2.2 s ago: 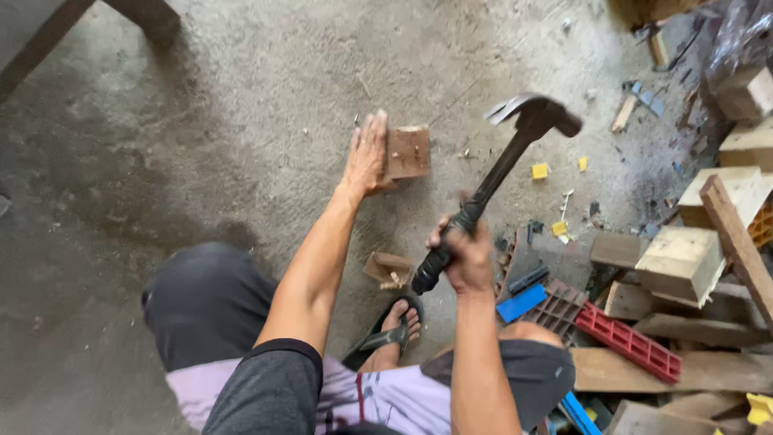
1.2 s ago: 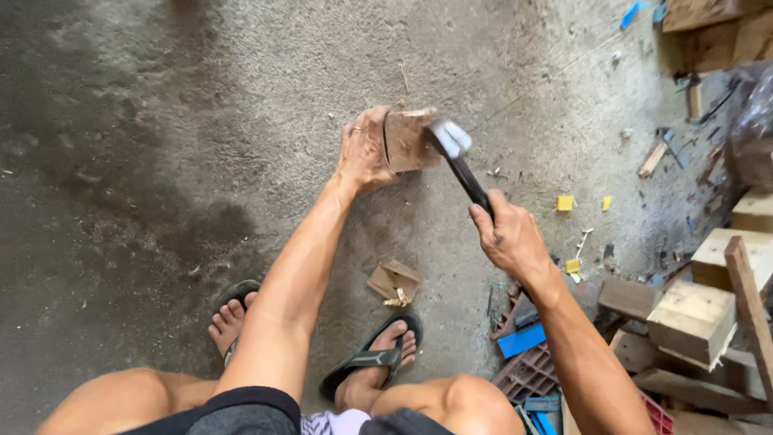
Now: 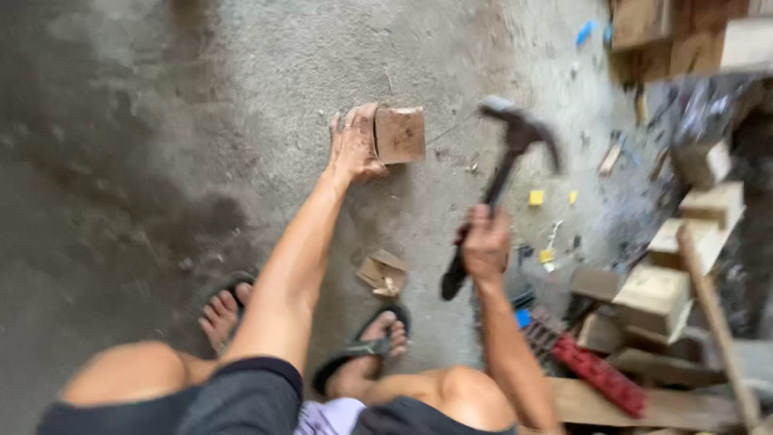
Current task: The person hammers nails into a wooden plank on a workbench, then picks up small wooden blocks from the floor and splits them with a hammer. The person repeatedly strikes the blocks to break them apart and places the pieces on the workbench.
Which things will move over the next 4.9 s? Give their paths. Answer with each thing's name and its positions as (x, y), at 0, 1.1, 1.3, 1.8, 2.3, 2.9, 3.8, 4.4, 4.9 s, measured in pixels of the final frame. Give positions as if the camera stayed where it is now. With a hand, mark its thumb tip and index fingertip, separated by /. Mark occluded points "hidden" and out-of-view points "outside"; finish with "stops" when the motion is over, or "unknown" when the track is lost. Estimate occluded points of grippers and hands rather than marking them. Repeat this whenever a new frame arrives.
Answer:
black claw hammer: (498, 184) (537, 235) (601, 322) (634, 314) (451, 270) (507, 277) outside outside outside
reddish-brown wooden block: (399, 135) (399, 129) (400, 131) (400, 130) (391, 125) (394, 119) hidden hidden hidden
left hand: (394, 158)/(379, 73) (405, 164)/(366, 81) (403, 160)/(377, 88) (403, 165)/(376, 90) (399, 152)/(377, 88) (359, 72)/(409, 95) unknown
right hand: (482, 192)/(474, 202) (513, 253)/(499, 236) (526, 260)/(522, 232) (590, 276)/(566, 249) (435, 272)/(432, 282) (494, 253)/(491, 269) outside outside outside

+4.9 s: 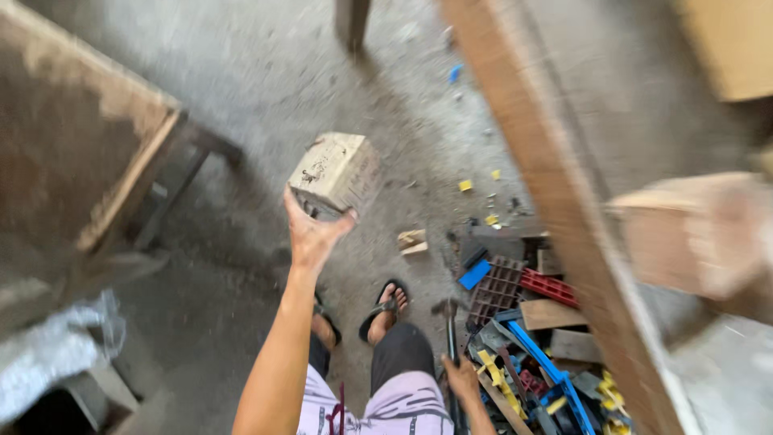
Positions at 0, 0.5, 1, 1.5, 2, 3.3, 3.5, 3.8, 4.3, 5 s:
black claw hammer: (452, 348) (399, 236) (425, 213) (414, 199) (404, 208) (426, 196) (417, 210) (437, 189) (435, 195) (410, 221)
grey wooden block with nails: (335, 173) (350, 199) (361, 190) (364, 188) (362, 187) (365, 200) stops
left hand: (360, 207)/(301, 164) (372, 210)/(328, 178) (377, 206)/(340, 176) (376, 207)/(340, 177) (373, 204)/(337, 174) (361, 199)/(350, 180) stops
right hand: (433, 338)/(451, 340) (385, 233)/(390, 238) (401, 230)/(404, 219) (400, 220)/(400, 219) (395, 216)/(399, 219) (422, 205)/(429, 209) (417, 211)/(428, 211) (428, 205)/(434, 207) (426, 212)/(432, 215) (403, 223)/(412, 223)

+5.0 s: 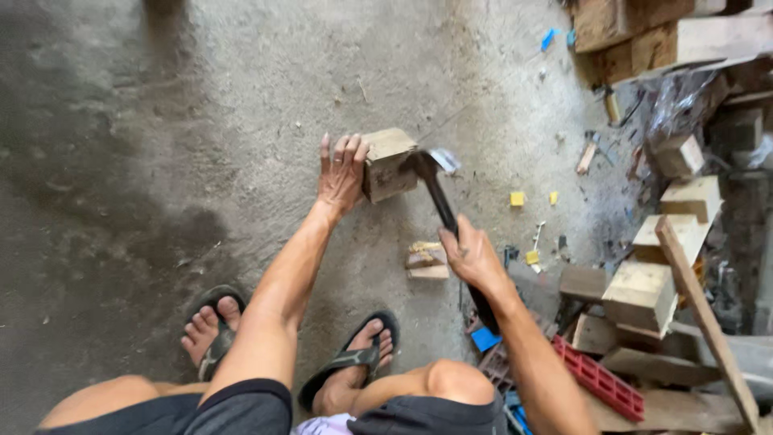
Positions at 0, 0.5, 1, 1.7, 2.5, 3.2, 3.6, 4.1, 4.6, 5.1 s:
black claw hammer: (448, 220) (628, 250) (564, 180) (595, 218) (447, 200) (402, 185) (429, 201) (477, 237) (457, 283) (581, 247)
grey wooden block with nails: (389, 163) (381, 162) (374, 157) (366, 149) (372, 155) (374, 154) (381, 152) (369, 141) (354, 157) (367, 160)
left hand: (373, 168)/(371, 115) (385, 197)/(352, 119) (368, 193)/(341, 117) (366, 191)/(332, 110) (371, 192)/(338, 117) (367, 186)/(343, 114) (379, 186)/(348, 118) (367, 178)/(362, 110) (378, 183)/(393, 152) (359, 195)/(340, 119)
right hand: (438, 221)/(448, 224) (617, 259)/(612, 235) (501, 206)/(500, 196) (567, 211)/(561, 197) (429, 197)/(441, 201) (389, 198)/(396, 205) (411, 211)/(420, 208) (459, 241)/(452, 248) (449, 279)/(438, 284) (535, 259)/(528, 238)

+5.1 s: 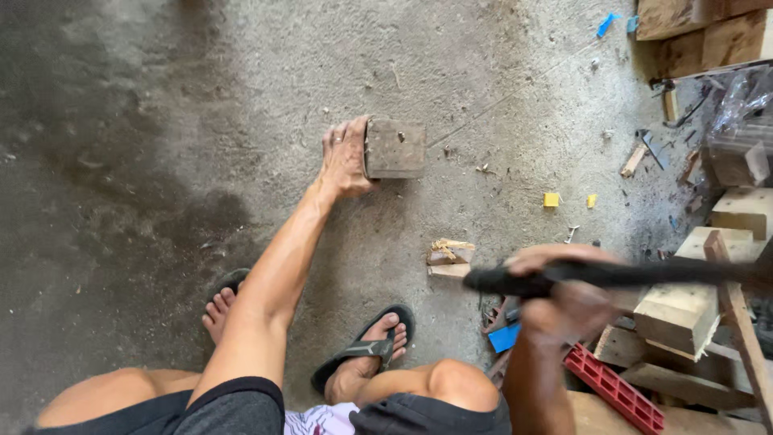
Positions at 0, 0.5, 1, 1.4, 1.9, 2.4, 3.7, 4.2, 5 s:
black claw hammer: (628, 274) (461, 187) (438, 206) (678, 329) (478, 228) (466, 276) (434, 220) (436, 220) (569, 203)
grey wooden block with nails: (395, 150) (404, 156) (408, 160) (416, 157) (416, 152) (391, 148) (396, 158) (399, 158) (404, 152)
left hand: (383, 185)/(369, 104) (388, 186)/(379, 105) (410, 198)/(385, 114) (405, 197)/(388, 119) (405, 190)/(386, 111) (389, 193)/(361, 92) (401, 192)/(375, 112) (404, 191)/(378, 118) (408, 187)/(378, 109)
right hand: (573, 281)/(567, 257) (449, 189)/(447, 201) (455, 203)/(462, 208) (674, 325)/(645, 294) (463, 233)/(453, 242) (456, 271)/(445, 280) (423, 215)/(434, 219) (424, 233)/(433, 233) (519, 240)/(495, 230)

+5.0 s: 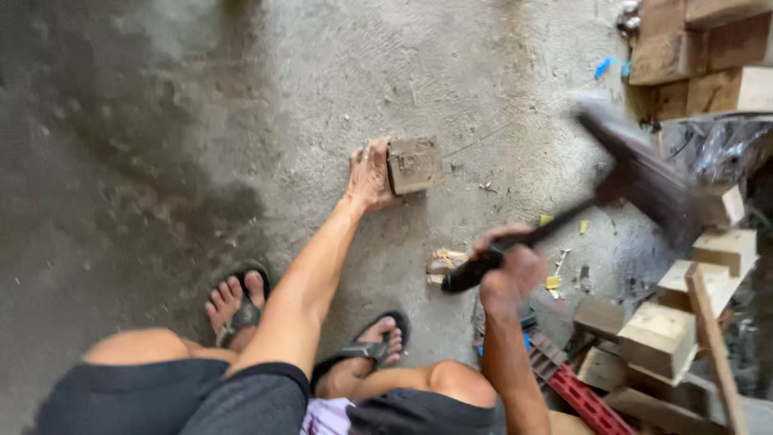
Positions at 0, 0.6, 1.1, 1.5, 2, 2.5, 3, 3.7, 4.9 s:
black claw hammer: (568, 217) (618, 261) (487, 197) (489, 296) outside outside outside hidden hidden
grey wooden block with nails: (413, 166) (413, 165) (413, 166) (367, 168) outside hidden outside hidden hidden
left hand: (413, 199)/(393, 124) (413, 203)/(394, 124) (421, 198)/(403, 107) (372, 200)/(333, 114) outside unknown
right hand: (519, 251)/(496, 242) (548, 272)/(525, 245) (456, 180)/(448, 196) (463, 260)/(464, 275) outside outside outside outside outside

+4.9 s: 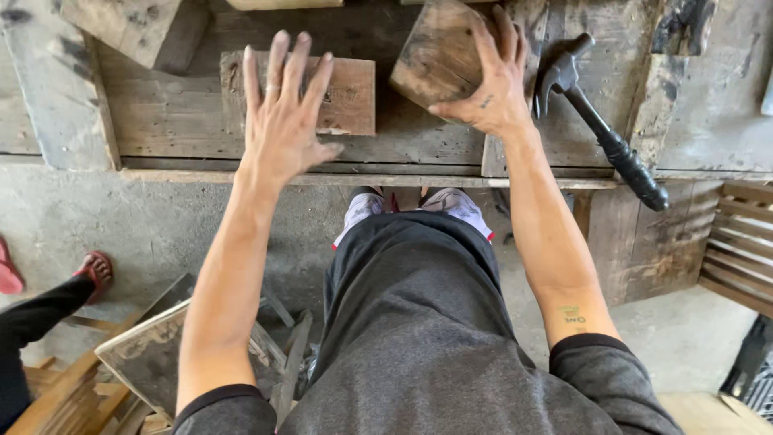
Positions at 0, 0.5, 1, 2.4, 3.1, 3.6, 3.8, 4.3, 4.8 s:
reddish-brown wooden block: (341, 97) (327, 87) (319, 107) (378, 133) (354, 83) (356, 84) (356, 84) (352, 82) (370, 98)
grey wooden block with nails: (248, 92) (248, 92) (248, 92) (248, 92) (246, 96) (257, 101) (260, 101) (269, 103) (292, 113)
large weathered wooden block: (441, 58) (435, 49) (432, 52) (445, 50) (445, 50) (447, 51) (443, 59) (427, 62) (446, 85)
left hand: (333, 154)/(322, 56) (281, 108)/(302, 67) (258, 121)/(294, 98) (322, 154)/(347, 151) (278, 107)/(242, 84) (281, 112)/(245, 93) (283, 110)/(244, 92) (277, 106)/(245, 88) (296, 117)/(265, 100)
right hand: (433, 116)/(476, 17) (424, 108)/(459, 17) (417, 84)/(437, 16) (388, 184)/(391, 85) (360, 123)/(353, 72) (437, 115)/(492, 2) (426, 112)/(495, 48) (426, 125)/(451, 18) (462, 141)/(469, 49)

